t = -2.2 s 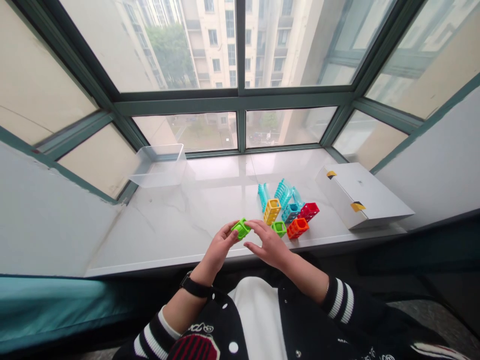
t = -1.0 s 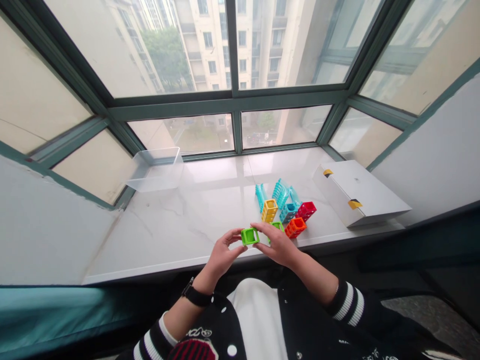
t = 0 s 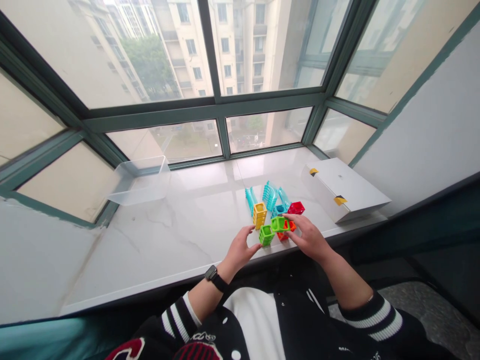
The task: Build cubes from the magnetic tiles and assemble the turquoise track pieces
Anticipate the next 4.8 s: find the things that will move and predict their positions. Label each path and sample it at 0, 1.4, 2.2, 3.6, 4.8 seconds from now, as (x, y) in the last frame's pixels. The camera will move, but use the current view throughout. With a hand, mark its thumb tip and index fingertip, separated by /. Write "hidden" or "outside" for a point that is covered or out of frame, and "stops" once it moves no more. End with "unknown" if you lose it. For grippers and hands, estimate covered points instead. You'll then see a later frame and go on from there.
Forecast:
green magnetic cube: (280, 224) (267, 230) stops
left hand: (261, 245)/(256, 227) (266, 240)/(266, 227) (228, 254)/(224, 237) (220, 261)/(217, 243) (217, 248)/(218, 240)
right hand: (287, 230)/(282, 215) (273, 232)/(268, 220) (273, 232)/(267, 220) (277, 231)/(269, 226) (243, 262)/(239, 250)

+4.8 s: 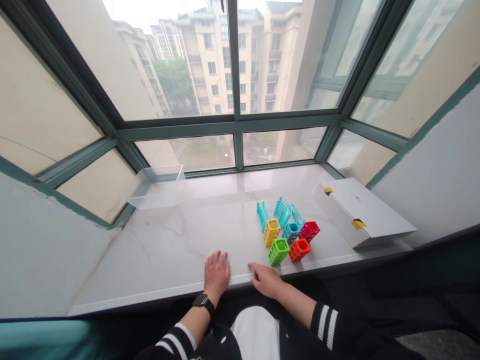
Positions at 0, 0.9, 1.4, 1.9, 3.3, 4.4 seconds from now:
green magnetic cube: (281, 247) (281, 247) (281, 247) (281, 247) (271, 247) (249, 258)
green magnetic cube: (279, 252) (279, 252) (279, 252) (279, 252) (262, 250) (243, 259)
green magnetic cube: (276, 257) (276, 257) (276, 257) hidden (254, 251) (235, 258)
green magnetic cube: (274, 261) (274, 261) (274, 261) hidden (245, 254) (230, 261)
left hand: (226, 262)/(227, 253) (225, 262)/(226, 254) (223, 263)/(227, 254) (224, 264)/(227, 254) (226, 261)/(222, 248) (236, 266)/(237, 248)
right hand: (252, 281)/(248, 266) (252, 280)/(248, 267) (251, 283)/(246, 268) (251, 270)/(243, 257) (273, 256)/(267, 242) (248, 268)/(241, 252)

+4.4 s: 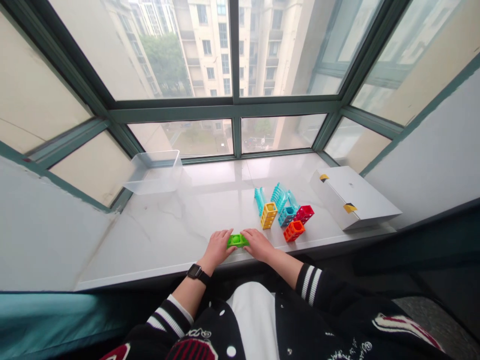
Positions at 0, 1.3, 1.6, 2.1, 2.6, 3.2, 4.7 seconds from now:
green magnetic cube: (241, 240) (239, 236) (238, 233) (238, 233) (241, 227) (244, 219) (244, 219)
green magnetic cube: (233, 240) (223, 232) (223, 226) (222, 225) (222, 225) (222, 224) (222, 218)
green magnetic cube: (228, 242) hidden hidden hidden (208, 241) stops
orange magnetic cube: (297, 228) (297, 228) (297, 228) (297, 228) (297, 228) (297, 228) (272, 231)
orange magnetic cube: (293, 232) (293, 232) (293, 232) (293, 232) (293, 232) (293, 232) (233, 233)
left hand: (233, 246)/(235, 231) (221, 236)/(222, 227) (222, 230)/(223, 221) (218, 235)/(213, 225) (244, 243)/(246, 229) (227, 235)/(229, 223) (235, 237)/(230, 230)
right hand: (245, 248)/(239, 234) (248, 241)/(240, 234) (248, 241)/(240, 231) (249, 242)/(239, 230) (251, 240)/(245, 228) (267, 227)/(261, 219) (268, 238)/(272, 227)

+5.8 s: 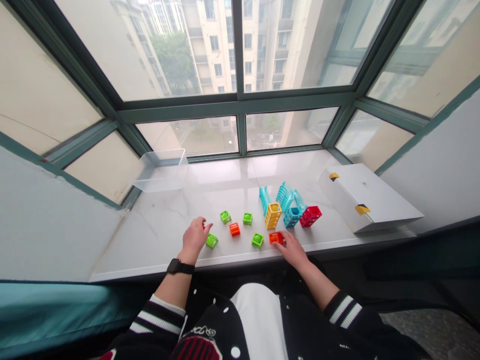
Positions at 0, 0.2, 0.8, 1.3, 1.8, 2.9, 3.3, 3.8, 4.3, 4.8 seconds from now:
yellow magnetic cube: (275, 207) (275, 207) (275, 207) (273, 209) (284, 207) (249, 225) (246, 227) (245, 228) (255, 232) (256, 233)
yellow magnetic cube: (273, 213) (273, 213) (273, 213) (271, 215) (278, 211) hidden hidden hidden (245, 228) (245, 228)
yellow magnetic cube: (271, 220) (271, 220) (271, 220) (270, 221) (272, 215) (227, 232) (226, 235) (222, 239) (223, 222) (223, 222)
yellow magnetic cube: (270, 225) (270, 225) (270, 225) (269, 226) (267, 219) (222, 237) (220, 242) hidden hidden hidden
left hand: (211, 225)/(207, 223) (207, 224)/(204, 225) (210, 218)/(207, 216) (193, 230)/(195, 226) (218, 233)/(219, 227) (228, 239)/(221, 232) (227, 242)/(222, 233) (228, 237)/(225, 232) (226, 223)/(224, 219) (227, 225)/(224, 219)
right hand: (275, 242)/(276, 233) (275, 240)/(276, 232) (279, 240)/(280, 234) (278, 218)/(275, 205) (283, 212)/(280, 202) (249, 231)/(250, 222) (243, 235)/(244, 221) (244, 236)/(242, 223) (255, 240)/(253, 227) (255, 241)/(254, 229)

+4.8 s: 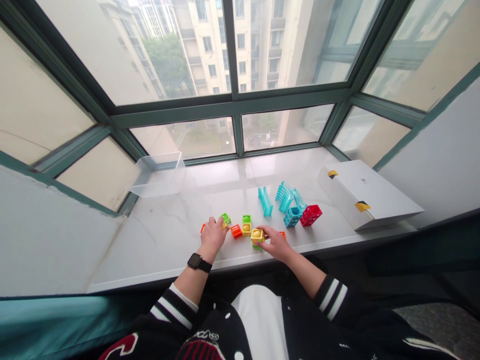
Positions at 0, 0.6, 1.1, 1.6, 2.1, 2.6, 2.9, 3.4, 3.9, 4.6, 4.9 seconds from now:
yellow magnetic cube: (257, 235) (260, 235) (261, 234) (251, 214) (238, 212) stops
blue magnetic cube: (295, 212) (295, 212) (295, 212) (295, 212) (295, 212) (292, 213) (286, 210) (249, 226) (261, 232) stops
blue magnetic cube: (291, 218) (291, 218) (291, 218) (291, 218) (291, 218) (288, 218) (279, 215) (231, 232) (235, 216) (239, 217) (239, 218)
blue magnetic cube: (287, 222) (287, 222) (287, 222) (287, 222) (287, 222) (286, 222) (273, 219) (226, 238) hidden hidden hidden
left hand: (227, 227)/(223, 222) (227, 231)/(225, 227) (227, 231)/(228, 228) (228, 255)/(237, 249) (223, 258)/(232, 250) (223, 250)/(227, 241) (233, 246)/(233, 232) (232, 237)/(229, 225) (236, 219)/(234, 209) (237, 221)/(238, 216) (239, 222)/(237, 216)
right hand: (256, 243)/(255, 230) (259, 243)/(258, 231) (260, 242)/(259, 231) (249, 219)/(251, 211) (238, 215)/(239, 206) (294, 216)/(287, 207) (285, 217)/(278, 206) (253, 232)/(247, 219) (264, 237)/(261, 225) stops

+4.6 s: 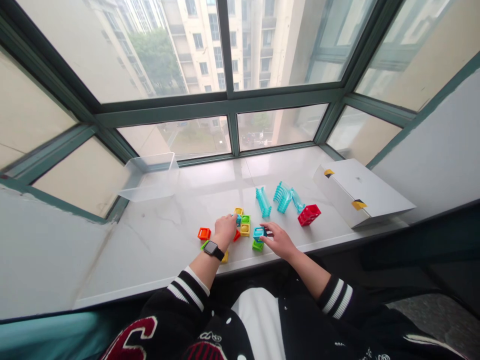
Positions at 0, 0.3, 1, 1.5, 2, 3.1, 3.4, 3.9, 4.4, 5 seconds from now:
orange magnetic cube: hidden hidden hidden (277, 239) (266, 237) (266, 237) (266, 237) (266, 237) hidden hidden
blue magnetic cube: hidden hidden (214, 250) (241, 249) (232, 247) stops
red magnetic cube: (313, 211) (313, 211) (313, 211) (313, 211) (313, 211) (245, 235) (241, 237) stops
red magnetic cube: (308, 215) (308, 215) (308, 215) (308, 215) (308, 215) (217, 240) (210, 240) (212, 222) (217, 220) (214, 226)
red magnetic cube: (303, 220) (303, 220) (303, 220) (303, 220) (303, 220) (211, 245) (206, 248) hidden hidden hidden
left hand: (236, 223)/(236, 218) (238, 224)/(235, 218) (223, 245)/(222, 244) (246, 251)/(247, 241) (225, 255)/(223, 241) (217, 243)/(211, 234) (211, 246)/(205, 234) (214, 226)/(212, 217) (217, 223)/(214, 213) (217, 209)/(211, 207)
right hand: (262, 237)/(259, 227) (262, 236)/(260, 225) (260, 231)/(256, 221) (276, 241)/(272, 231) (283, 225)/(280, 212) (244, 241)/(245, 229) (239, 246)/(239, 233) (240, 247)/(238, 231) (250, 241)/(250, 228) (249, 242)/(249, 229)

